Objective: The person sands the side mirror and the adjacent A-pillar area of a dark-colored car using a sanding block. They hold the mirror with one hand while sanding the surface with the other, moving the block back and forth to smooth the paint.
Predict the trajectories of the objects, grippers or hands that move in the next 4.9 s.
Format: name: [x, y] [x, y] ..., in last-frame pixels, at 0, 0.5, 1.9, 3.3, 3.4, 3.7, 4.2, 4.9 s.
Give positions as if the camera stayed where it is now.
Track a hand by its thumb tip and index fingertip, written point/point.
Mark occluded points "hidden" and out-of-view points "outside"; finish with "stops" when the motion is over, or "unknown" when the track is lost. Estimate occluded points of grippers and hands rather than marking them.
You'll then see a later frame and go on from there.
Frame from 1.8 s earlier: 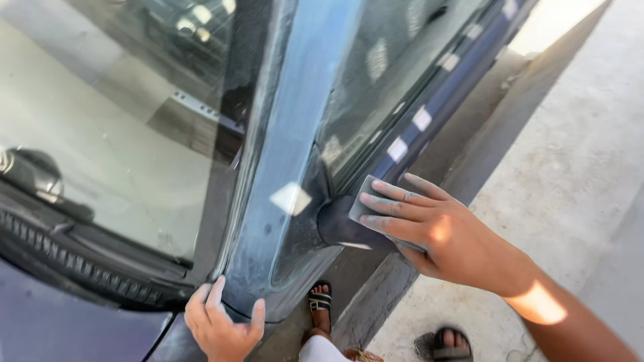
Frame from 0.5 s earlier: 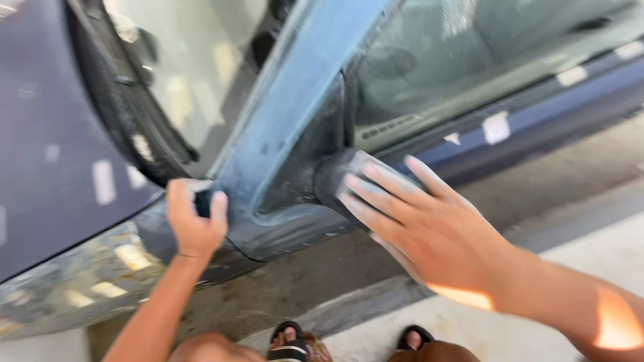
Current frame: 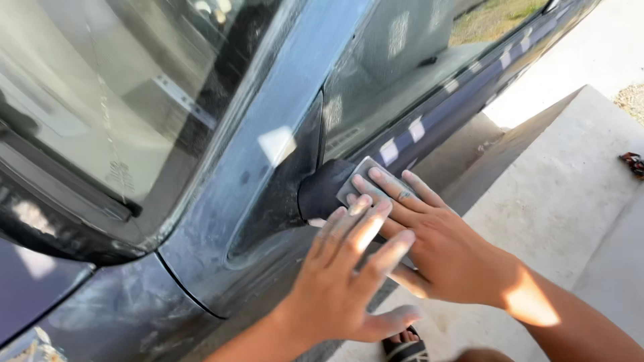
folded gray sandpaper: [377, 191] [412, 202] [403, 183] [433, 188] [461, 211] [417, 177] [460, 205] [417, 188]
left hand: [421, 317]/[408, 244] [453, 236]/[445, 200] [439, 228]/[446, 209] [469, 231]/[468, 212] [477, 236]/[476, 215] [438, 214]/[449, 187] [491, 244]/[496, 225] [449, 232]/[453, 209]
right hand: [376, 270]/[349, 208] [473, 146]/[434, 161] [462, 186]/[412, 183] [456, 183]/[408, 194] [457, 187]/[411, 189] [466, 189]/[415, 194] [462, 180]/[423, 189] [453, 189]/[404, 197]

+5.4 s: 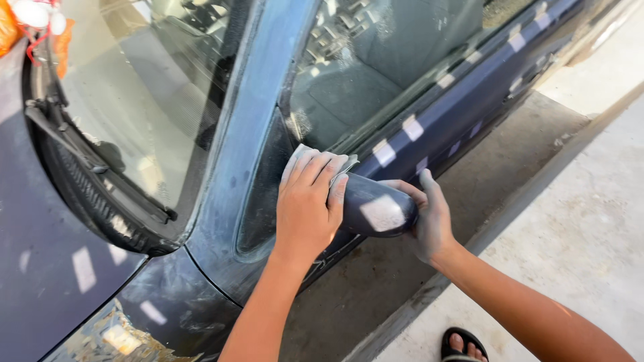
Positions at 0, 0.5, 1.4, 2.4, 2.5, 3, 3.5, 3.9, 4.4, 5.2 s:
folded gray sandpaper: [318, 168] [387, 193] [378, 190] [339, 181] [330, 177] [376, 188] [365, 175] [384, 188] [359, 186] [311, 173]
left hand: [347, 182]/[346, 163] [423, 227]/[423, 194] [406, 225]/[414, 193] [371, 223]/[382, 188] [356, 209]/[367, 176] [398, 219]/[412, 188] [390, 209]/[399, 173] [400, 220]/[420, 191] [387, 224]/[393, 190] [340, 202]/[346, 170]
right hand: [426, 177]/[378, 190] [408, 171]/[378, 177] [422, 166]/[375, 173] [424, 179]/[379, 180] [433, 184]/[389, 191] [414, 175]/[373, 183] [422, 183]/[380, 191] [418, 176]/[380, 188] [421, 189]/[389, 189] [423, 181]/[387, 189]

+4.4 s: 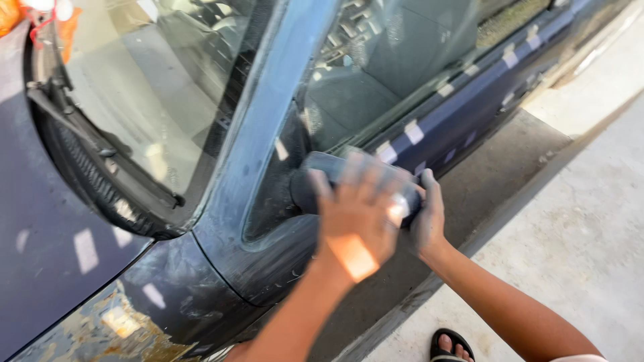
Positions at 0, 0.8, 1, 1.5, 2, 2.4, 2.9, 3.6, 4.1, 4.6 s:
folded gray sandpaper: [372, 178] [328, 164] [319, 159] [339, 160] [336, 156] [337, 160] [348, 164] [335, 152] [289, 161] [315, 157]
left hand: [397, 215]/[404, 184] [353, 193]/[361, 162] [335, 174]/[344, 150] [359, 187]/[371, 160] [354, 171]/[357, 148] [345, 178]/[350, 155] [358, 196]/[365, 162] [344, 178]/[355, 158] [277, 171]/[295, 158] [314, 176]/[315, 153]
right hand: [426, 188]/[395, 187] [429, 180]/[393, 186] [428, 175]/[390, 183] [427, 168]/[385, 179] [424, 177]/[383, 192] [422, 172]/[386, 178] [426, 185]/[389, 181] [416, 197]/[386, 193] [417, 200]/[386, 197] [418, 198]/[390, 200]

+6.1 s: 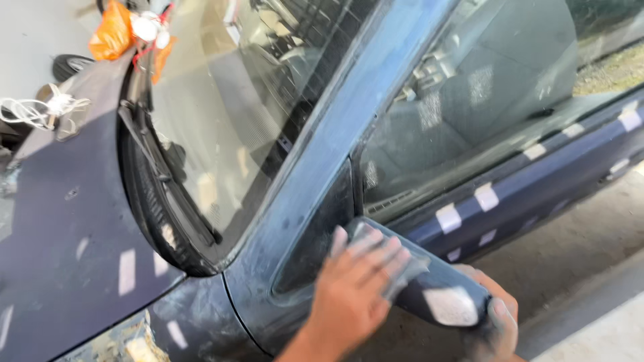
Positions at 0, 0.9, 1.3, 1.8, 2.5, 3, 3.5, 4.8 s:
folded gray sandpaper: [387, 256] [374, 231] [451, 292] [379, 243] [411, 253] [407, 256] [364, 229] [464, 292]
left hand: [382, 275]/[399, 248] [388, 273]/[400, 241] [433, 315]/[449, 283] [407, 288]/[415, 254] [425, 308]/[436, 270] [413, 298]/[418, 258] [395, 282]/[402, 246] [458, 335]/[473, 294]
right hand: [494, 309]/[446, 284] [498, 306]/[443, 280] [499, 305]/[445, 285] [511, 317]/[457, 295] [528, 306]/[448, 285] [523, 305]/[449, 282] [525, 305]/[449, 286] [527, 303]/[457, 282]

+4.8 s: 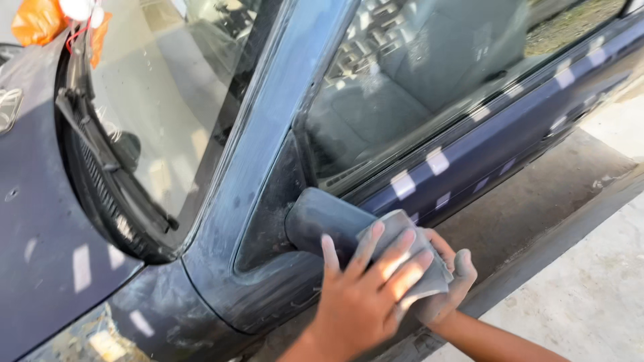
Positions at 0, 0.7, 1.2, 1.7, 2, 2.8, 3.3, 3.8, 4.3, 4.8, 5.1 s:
folded gray sandpaper: [404, 254] [390, 231] [370, 217] [365, 213] [440, 292] [425, 235] [387, 213] [377, 215] [432, 257] [412, 237] [435, 255]
left hand: [399, 294]/[413, 255] [411, 285]/[419, 251] [396, 270]/[409, 229] [395, 272]/[411, 231] [440, 318]/[456, 292] [338, 218]/[349, 187] [326, 211]/[345, 193] [322, 212]/[343, 187] [332, 218]/[346, 194] [333, 220]/[343, 206] [332, 224]/[341, 210]
right hand: [465, 258]/[406, 247] [474, 260]/[416, 257] [473, 262]/[405, 256] [471, 260]/[406, 254] [458, 269]/[401, 244] [402, 238]/[447, 244] [373, 220]/[424, 228] [357, 227]/[405, 230] [404, 241]/[444, 259] [388, 237]/[438, 249] [405, 245]/[436, 265]

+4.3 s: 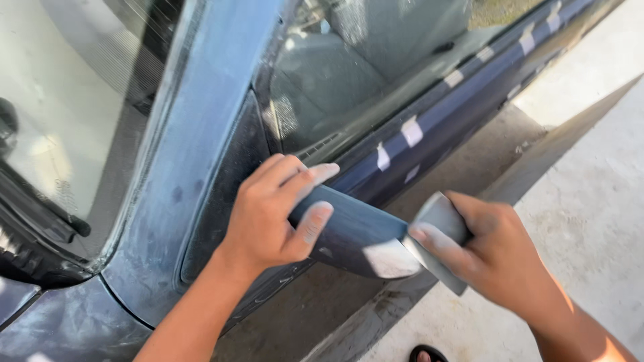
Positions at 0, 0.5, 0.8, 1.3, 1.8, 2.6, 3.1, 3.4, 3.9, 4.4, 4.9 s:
folded gray sandpaper: [441, 239] [414, 217] [444, 237] [393, 209] [375, 205] [340, 185] [326, 181] [421, 224] [406, 223] [376, 206] [331, 190]
left hand: [325, 205]/[335, 169] [327, 207]/[330, 185] [327, 213]/[328, 189] [330, 206]/[328, 193] [318, 204]/[329, 191] [303, 216]/[266, 113] [299, 220]/[260, 116] [316, 223]/[273, 119] [309, 211]/[270, 116] [300, 230]/[259, 115] [299, 238]/[254, 123]
right hand: [407, 223]/[453, 241] [385, 218]/[445, 230] [409, 228]/[443, 248] [373, 222]/[408, 226] [345, 224]/[405, 224] [306, 202]/[364, 191] [292, 196]/[351, 189] [379, 248]/[435, 233] [366, 248]/[423, 232] [339, 227]/[386, 217] [296, 200]/[351, 188]

